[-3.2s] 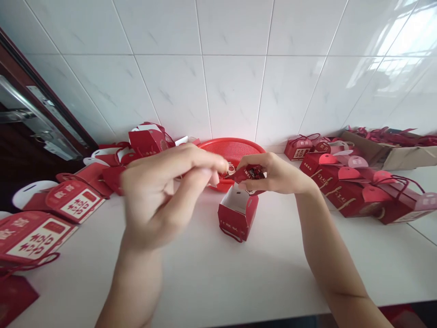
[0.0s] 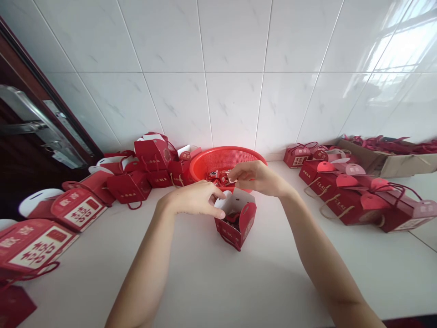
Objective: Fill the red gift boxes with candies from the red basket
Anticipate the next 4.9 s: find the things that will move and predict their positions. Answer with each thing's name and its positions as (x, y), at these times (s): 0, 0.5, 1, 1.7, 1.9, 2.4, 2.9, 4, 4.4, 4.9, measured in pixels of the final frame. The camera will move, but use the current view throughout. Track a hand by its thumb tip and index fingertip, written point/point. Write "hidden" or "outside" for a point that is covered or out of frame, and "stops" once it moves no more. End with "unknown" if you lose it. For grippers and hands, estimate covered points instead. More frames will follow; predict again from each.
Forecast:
red gift box with red cord handles: (236, 220) (232, 223) (233, 224) (237, 225) (237, 225) (260, 223) (260, 226) (261, 228) (264, 236) (249, 243)
left hand: (225, 216)/(217, 211) (223, 218)/(217, 212) (227, 218)/(214, 211) (240, 206)/(236, 210) (243, 205)/(232, 216) (262, 217)/(261, 201) (259, 216)/(250, 200) (246, 223)/(250, 199) (248, 200)/(258, 191) (253, 200)/(260, 180)
right hand: (236, 184)/(230, 182) (240, 203)/(234, 203) (254, 213)/(255, 209) (253, 212)/(252, 202) (250, 212)/(252, 202) (267, 197)/(263, 202) (266, 215)/(262, 211) (264, 214)/(262, 206) (265, 205)/(259, 198) (248, 202)/(245, 190)

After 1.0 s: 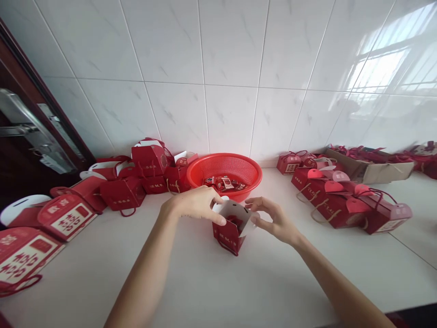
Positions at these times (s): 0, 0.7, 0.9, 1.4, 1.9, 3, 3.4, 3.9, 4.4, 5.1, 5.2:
red gift box with red cord handles: (232, 228) (237, 229) (237, 229) (259, 228) (259, 230) (260, 233) (265, 239) (250, 246) (259, 248) (294, 236) (311, 238)
left hand: (226, 223)/(212, 216) (237, 211)/(234, 215) (241, 210)/(229, 221) (258, 221)/(257, 206) (255, 220)/(246, 205) (244, 227)/(247, 205) (246, 204)/(255, 195) (251, 204)/(256, 185) (253, 214)/(256, 188) (266, 234)/(260, 209) (269, 253)/(271, 231)
right hand: (251, 217)/(252, 214) (250, 216)/(248, 207) (247, 216)/(248, 208) (263, 202)/(259, 208) (262, 219)/(258, 216) (261, 219)/(258, 211) (262, 209)/(256, 203) (246, 206)/(243, 195) (256, 206)/(247, 202) (296, 195)/(294, 192) (317, 196)/(316, 193)

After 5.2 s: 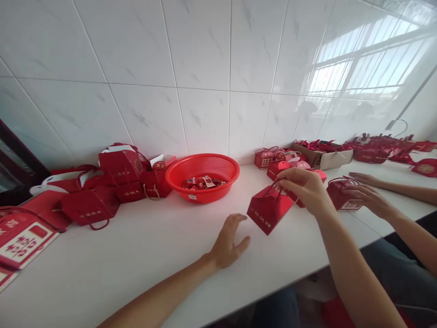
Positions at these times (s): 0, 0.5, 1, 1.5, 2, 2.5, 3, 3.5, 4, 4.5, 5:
red gift box with red cord handles: (269, 210) (338, 215) (322, 206) (331, 178) stops
red gift box with gold cord handles: (156, 183) (156, 183) (156, 183) (156, 183) (157, 182) (172, 200) (195, 227) (212, 221) stops
left hand: (248, 236)/(249, 218) (251, 253)/(260, 242) (251, 252)/(260, 244) (241, 245)/(249, 248) (153, 170)/(154, 167) unknown
right hand: (278, 181)/(278, 179) (332, 186)/(334, 183) (322, 184)/(322, 182) (267, 196)/(264, 196) (226, 241)/(220, 243) (226, 241)/(222, 243) (220, 207)/(211, 211) (217, 205)/(213, 214) (223, 206)/(217, 215) (222, 206)/(217, 214) (225, 208)/(213, 203)

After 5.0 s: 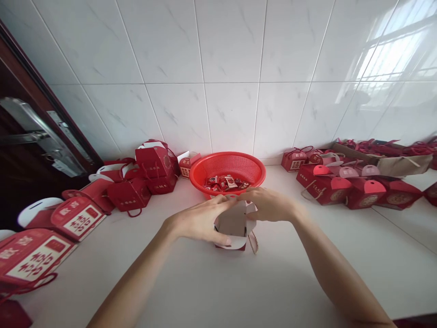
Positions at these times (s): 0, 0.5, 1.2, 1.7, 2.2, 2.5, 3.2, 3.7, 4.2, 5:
red gift box with gold cord handles: (233, 228) (231, 232) (232, 228) (222, 229) stops
left hand: (230, 245)/(242, 200) (224, 254)/(232, 199) (237, 245)/(221, 222) (227, 189)/(224, 188) unknown
right hand: (248, 215)/(235, 207) (249, 226)/(230, 207) (241, 215)/(232, 201) (255, 174)/(250, 174) (254, 174)/(249, 175) (254, 174)/(249, 176) (241, 176)/(238, 172) (241, 169)/(241, 164) (243, 168)/(242, 164) (244, 167)/(243, 163)

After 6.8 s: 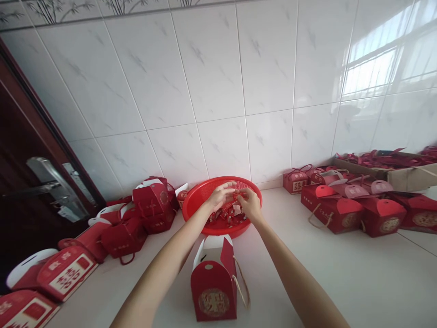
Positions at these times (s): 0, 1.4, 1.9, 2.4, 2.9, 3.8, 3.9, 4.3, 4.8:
left hand: (238, 188)/(240, 186) (238, 196)/(239, 188) (236, 194)/(237, 188) (237, 194)/(237, 189) (236, 196)/(237, 192) (228, 224)/(231, 218) (229, 220)/(230, 216) (231, 224)/(230, 219) (238, 196)/(233, 197)

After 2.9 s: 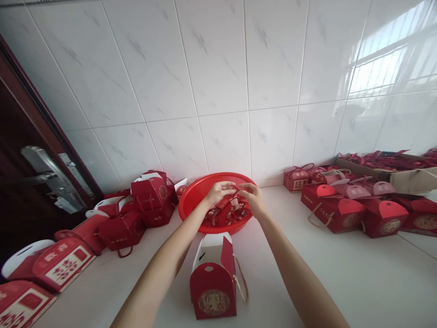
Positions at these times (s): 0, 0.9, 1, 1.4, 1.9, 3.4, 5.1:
handful of red wrapped candies: (237, 190) hidden hidden hidden (233, 193) (245, 186) (244, 185)
left hand: (236, 193)/(237, 189) (227, 221)/(230, 215) (228, 216)/(229, 212) (230, 220)/(229, 215) (238, 192)/(233, 194) (238, 208)/(242, 204) (235, 212)/(240, 208)
right hand: (240, 192)/(239, 187) (239, 192)/(238, 188) (238, 192)/(238, 188) (238, 192)/(238, 188) (236, 190)/(240, 186) (242, 184)/(243, 185) (245, 183)/(248, 185)

